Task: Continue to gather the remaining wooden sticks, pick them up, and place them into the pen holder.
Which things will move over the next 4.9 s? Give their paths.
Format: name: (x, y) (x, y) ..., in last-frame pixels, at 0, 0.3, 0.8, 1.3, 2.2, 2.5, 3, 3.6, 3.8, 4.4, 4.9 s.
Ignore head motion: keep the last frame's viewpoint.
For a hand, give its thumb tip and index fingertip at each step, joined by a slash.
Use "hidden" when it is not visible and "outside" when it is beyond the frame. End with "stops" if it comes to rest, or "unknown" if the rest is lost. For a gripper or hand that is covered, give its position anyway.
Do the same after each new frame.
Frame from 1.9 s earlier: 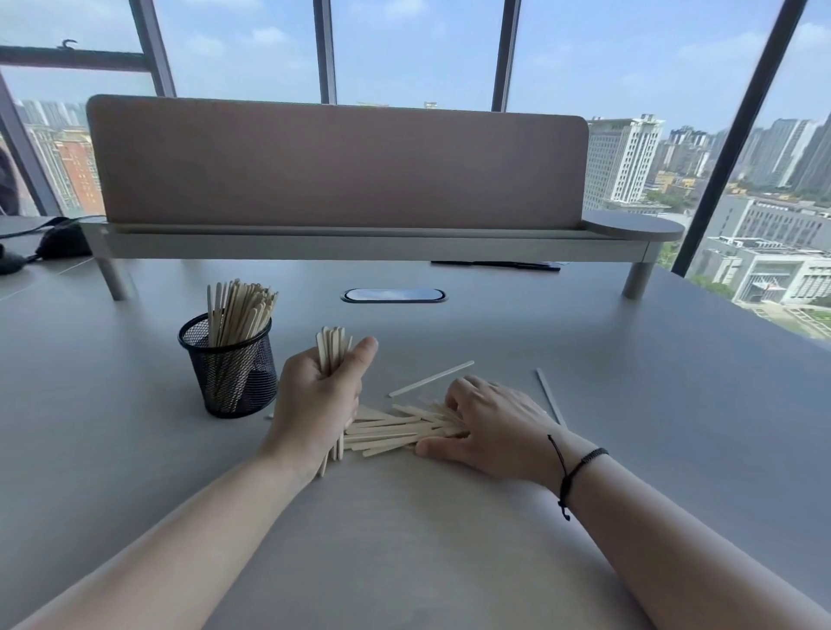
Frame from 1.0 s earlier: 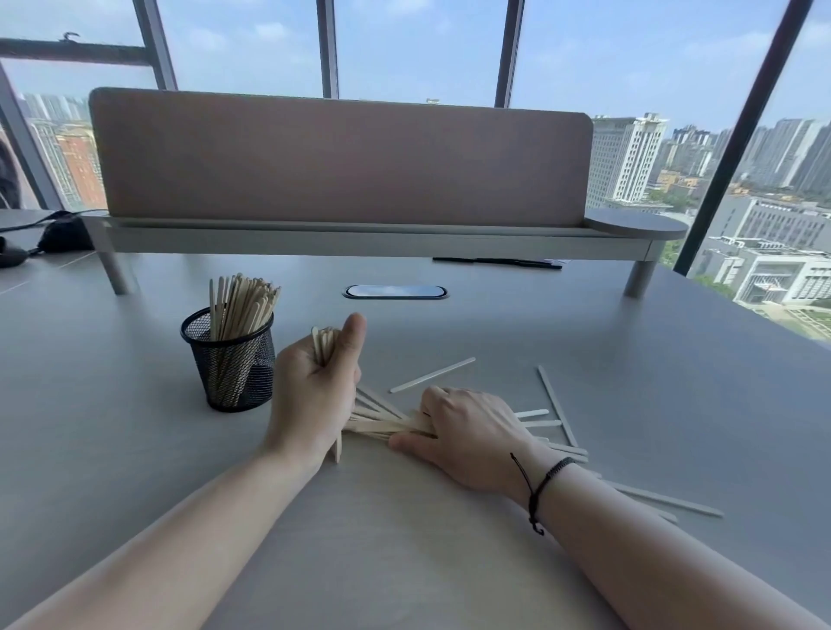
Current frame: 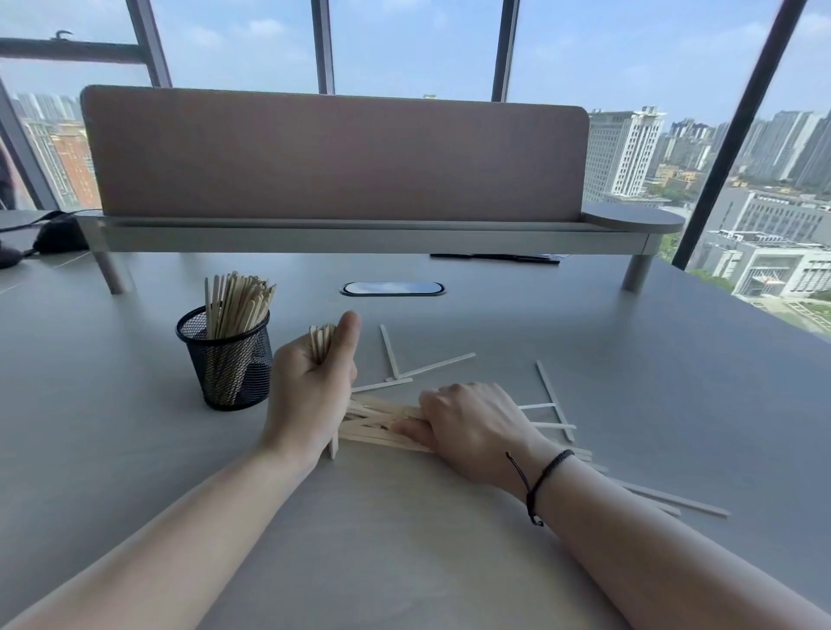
bundle of wooden sticks: (326, 387) (323, 387) (332, 376) (323, 382) (321, 390) (266, 335) (180, 294) (208, 315) hidden hidden hidden
bundle of wooden sticks: (422, 420) (445, 377) (425, 384) (434, 330) (407, 412) (373, 404) (226, 265) (233, 305) hidden hidden hidden
left hand: (351, 315)/(326, 378) (346, 312)/(322, 377) (361, 314)/(331, 361) (346, 305)/(342, 355) (360, 321)/(335, 376) (293, 248)/(253, 317) (169, 216)/(187, 282) (178, 244)/(200, 249) (172, 242)/(209, 244) (159, 237)/(241, 254) (215, 263)/(235, 249)
right hand: (389, 416)/(442, 425) (408, 384)/(458, 387) (384, 385)/(438, 399) (408, 264)/(424, 321) (359, 347)/(416, 394) (332, 319)/(386, 373) (242, 171)/(262, 224) (211, 230)/(205, 254) (217, 272)/(224, 302) (193, 307)/(221, 321) (208, 316)/(228, 295)

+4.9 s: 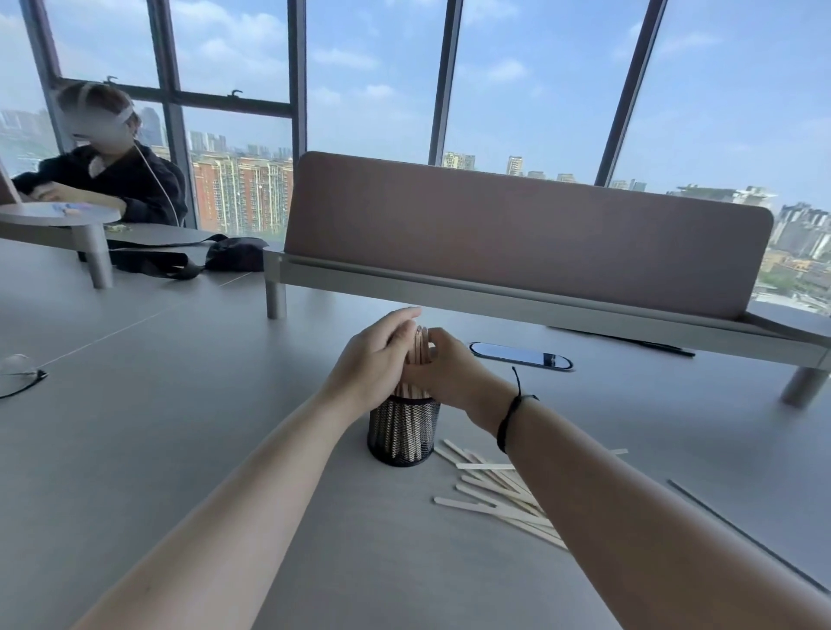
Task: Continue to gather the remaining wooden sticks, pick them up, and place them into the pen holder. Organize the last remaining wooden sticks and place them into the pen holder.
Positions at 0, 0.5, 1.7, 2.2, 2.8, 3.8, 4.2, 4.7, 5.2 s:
bundle of wooden sticks: (496, 498) (496, 498) (583, 510) (591, 521) (567, 514) (573, 515) (580, 522) (572, 510) (572, 506)
bundle of wooden sticks: hidden hidden hidden hidden (708, 564) (700, 537) (679, 526) (666, 531) (644, 520)
left hand: (409, 322)/(421, 309) (569, 501)/(557, 417) (630, 543)/(582, 457) (634, 572)/(607, 464) (608, 547)/(584, 462) (614, 539)/(584, 484) (611, 551)/(598, 504) (614, 544)/(577, 467) (609, 548)/(580, 464)
right hand: (392, 369)/(405, 349) (547, 476)/(552, 438) (617, 517)/(607, 464) (616, 519)/(603, 470) (663, 607)/(629, 478) (696, 546)/(675, 512) (658, 525)/(642, 498) (662, 476)/(656, 466) (670, 478)/(677, 462)

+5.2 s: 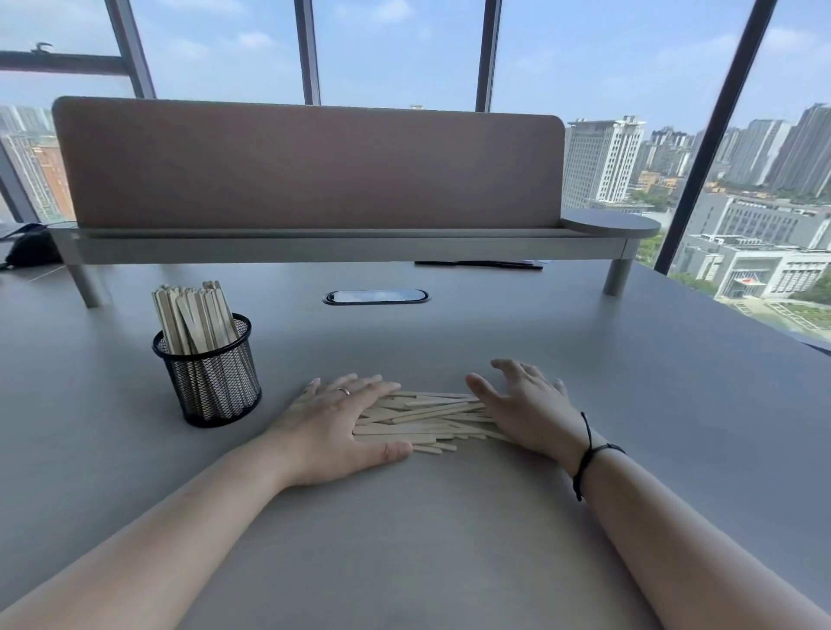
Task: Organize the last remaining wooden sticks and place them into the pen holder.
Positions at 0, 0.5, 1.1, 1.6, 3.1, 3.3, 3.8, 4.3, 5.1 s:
bundle of wooden sticks: (461, 416) (460, 412) (431, 403) (421, 409) (415, 416) (415, 420) (398, 427) stops
left hand: (408, 446)/(400, 381) (410, 441)/(396, 382) (410, 433)/(391, 376) (411, 434)/(390, 376) (432, 434)/(401, 386) (426, 433)/(404, 383) (405, 431)/(397, 397) (414, 436)/(401, 398) (414, 427)/(400, 397)
right hand: (471, 374)/(491, 360) (464, 352)/(468, 350) (425, 373)/(448, 349) (426, 354)/(443, 345) (418, 330)/(405, 361) (410, 338)/(393, 345) (371, 406)/(379, 373) (374, 392)/(378, 375) (384, 385)/(376, 384)

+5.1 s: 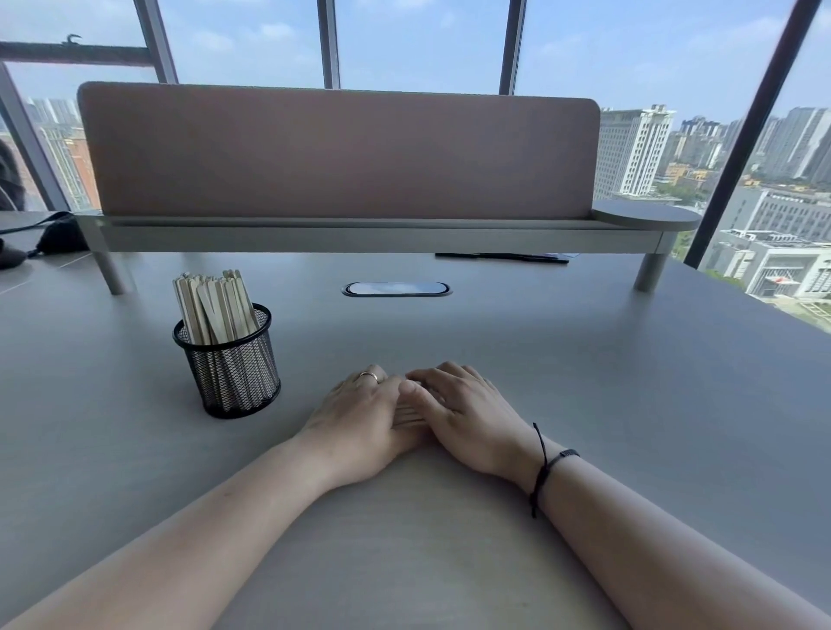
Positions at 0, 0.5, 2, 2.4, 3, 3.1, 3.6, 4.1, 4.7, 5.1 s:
bundle of wooden sticks: (403, 410) (401, 420) (309, 342) (319, 349) (320, 366) stops
bundle of wooden sticks: (418, 422) (418, 436) (390, 428) (401, 427) (424, 441) (428, 444) (424, 450) (427, 449) (422, 447) (428, 435)
left hand: (437, 425)/(422, 393) (417, 395)/(397, 395) (344, 306)/(328, 362) (354, 318)/(326, 364) (351, 323)/(325, 360) (350, 323)/(324, 361) (356, 327)/(326, 361) (357, 328)/(324, 366) (358, 328)/(333, 365) (356, 327)/(326, 365)
right hand: (407, 381)/(398, 380) (407, 383)/(403, 372) (375, 439)/(388, 397) (382, 440)/(398, 395) (405, 452)/(407, 415) (406, 453)/(406, 420) (411, 456)/(414, 444) (415, 457)/(416, 450) (413, 447)/(408, 443) (420, 432)/(414, 437)

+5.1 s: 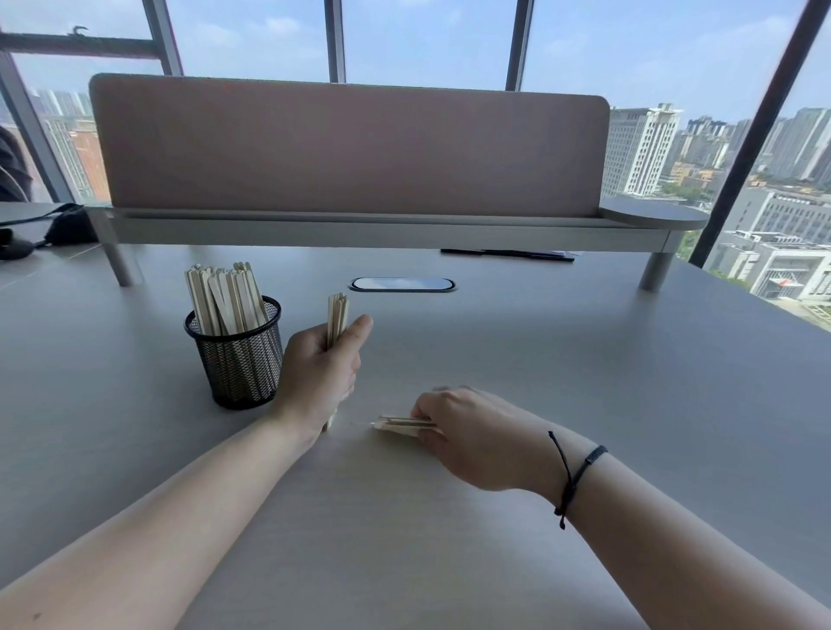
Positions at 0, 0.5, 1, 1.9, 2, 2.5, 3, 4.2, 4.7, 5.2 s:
bundle of wooden sticks: (334, 360) (335, 360) (383, 388) (409, 427) (418, 428) (344, 349) (340, 354) (347, 373) (351, 377) (192, 241)
bundle of wooden sticks: (435, 427) (432, 421) (494, 340) (518, 368) (512, 368) (427, 432) (437, 419) (493, 385) (492, 388) (334, 303)
single wooden stick: hidden hidden (447, 440) (385, 546) (401, 548) (426, 491) (420, 426) hidden hidden hidden
left hand: (365, 320)/(335, 357) (366, 322)/(341, 358) (430, 392)/(377, 402) (451, 431)/(449, 412) (467, 435)/(449, 419) (372, 318)/(366, 357) (371, 313)/(364, 364) (380, 306)/(350, 363) (385, 294)/(347, 360) (202, 129)/(183, 206)
right hand: (428, 425)/(422, 430) (423, 416)/(421, 413) (452, 315)/(496, 356) (480, 319)/(520, 360) (475, 322)/(513, 358) (373, 478)/(411, 454) (426, 414)/(432, 416) (509, 283)/(511, 363) (485, 322)/(513, 356) (326, 235)/(355, 258)

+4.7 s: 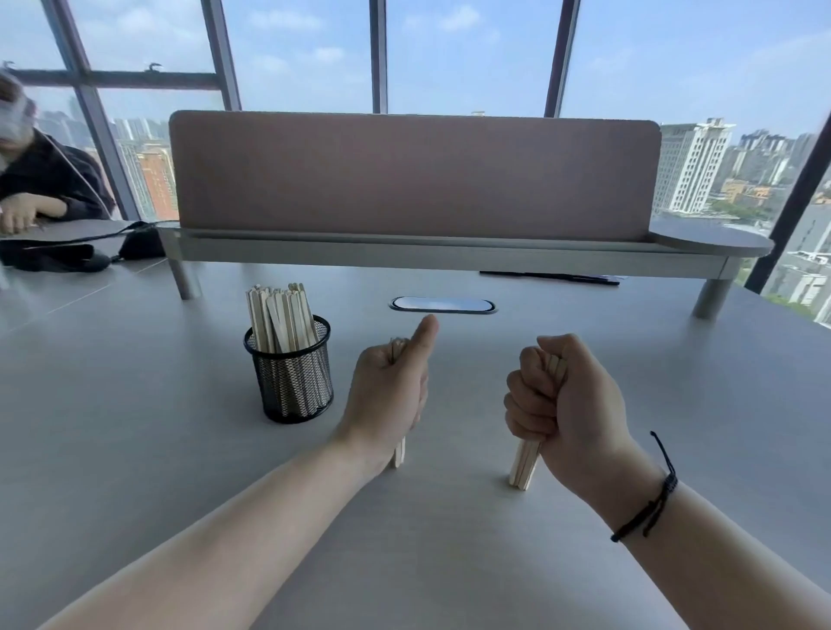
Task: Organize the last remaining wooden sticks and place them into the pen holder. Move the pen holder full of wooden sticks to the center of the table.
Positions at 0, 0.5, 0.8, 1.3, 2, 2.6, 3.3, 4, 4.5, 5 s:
black mesh pen holder: (292, 372) (292, 372) (292, 372) (292, 372) (359, 377) (432, 377) (401, 355) (373, 304) (371, 297) (371, 296)
bundle of wooden sticks: (399, 400) (259, 267) (253, 287) (285, 339) hidden hidden hidden hidden hidden hidden
bundle of wooden sticks: (539, 418) (384, 327) (292, 259) (294, 334) hidden hidden hidden hidden hidden hidden
left hand: (433, 320)/(395, 384) (273, 165)/(255, 236) (259, 205)/(280, 260) (268, 283)/(281, 270) (319, 313)/(351, 336) (419, 395)/(367, 347) (385, 371)/(391, 334) (361, 318)/(362, 299) (363, 308)/(358, 286) (367, 308)/(357, 290)
right hand: (533, 350)/(562, 387) (379, 261)/(405, 284) (295, 191)/(305, 219) (284, 280)/(269, 301) (346, 415)/(379, 342) (470, 386)/(447, 357) (409, 378)/(411, 347) (365, 316)/(383, 305) (374, 311)/(381, 309) (369, 309)/(386, 300)

